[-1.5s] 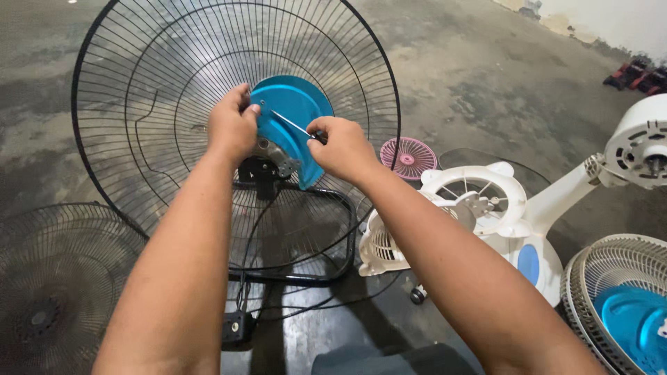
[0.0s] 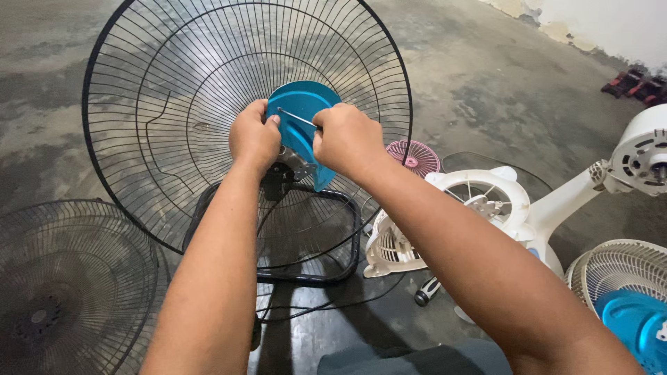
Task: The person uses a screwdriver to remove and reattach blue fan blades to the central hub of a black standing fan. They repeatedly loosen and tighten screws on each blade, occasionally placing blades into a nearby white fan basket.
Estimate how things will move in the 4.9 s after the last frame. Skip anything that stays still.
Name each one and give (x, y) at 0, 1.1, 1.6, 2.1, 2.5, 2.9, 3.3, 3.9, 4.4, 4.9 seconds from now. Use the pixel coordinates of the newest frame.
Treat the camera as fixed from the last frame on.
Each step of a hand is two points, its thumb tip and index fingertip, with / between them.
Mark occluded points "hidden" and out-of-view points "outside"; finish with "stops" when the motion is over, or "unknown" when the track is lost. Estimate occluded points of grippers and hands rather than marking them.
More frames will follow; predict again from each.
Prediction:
left hand: (276, 115)/(270, 102) (273, 119)/(267, 110) (273, 119)/(267, 112) (273, 121)/(268, 116) (272, 120)/(268, 115) (272, 121)/(269, 118) (271, 120)/(268, 111) stops
right hand: (320, 136)/(317, 128) (311, 145)/(305, 135) (317, 143)/(313, 135) (313, 156)/(308, 126) (311, 149)/(303, 138) (314, 134)/(311, 121) (316, 134)/(308, 123) (318, 144)/(318, 136) (319, 139)/(314, 133) (311, 140)/(312, 138)

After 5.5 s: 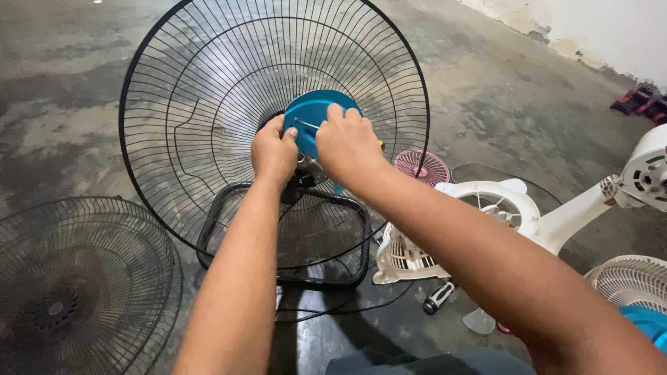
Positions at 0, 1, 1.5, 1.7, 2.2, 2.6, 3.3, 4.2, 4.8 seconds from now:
yellow and black screwdriver: (336, 132) (325, 139) (334, 136) (328, 139) (305, 134) (306, 135) (310, 137) (308, 136) (302, 134)
right hand: (327, 146)/(333, 136) (317, 154)/(327, 149) (317, 138)/(318, 137) (318, 162)/(326, 140) (294, 128)/(300, 130) (293, 133)/(304, 123) (295, 128)/(298, 142) (295, 126)/(298, 137) (294, 129)/(300, 126)

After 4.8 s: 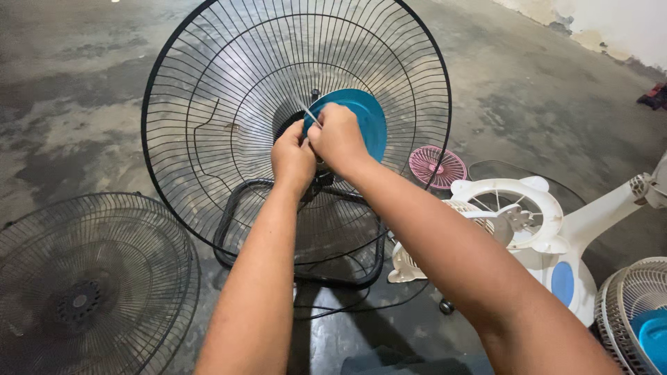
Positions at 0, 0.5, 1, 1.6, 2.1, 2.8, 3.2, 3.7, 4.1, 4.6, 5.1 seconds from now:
right hand: (316, 126)/(322, 123) (316, 125)/(323, 125) (316, 128)/(326, 122) (317, 124)/(322, 126) (319, 125)/(322, 135) (316, 128)/(325, 118) (317, 120)/(320, 130) (322, 150)/(325, 126) (322, 125)/(325, 135) (320, 122)/(326, 124) (320, 128)/(323, 138)

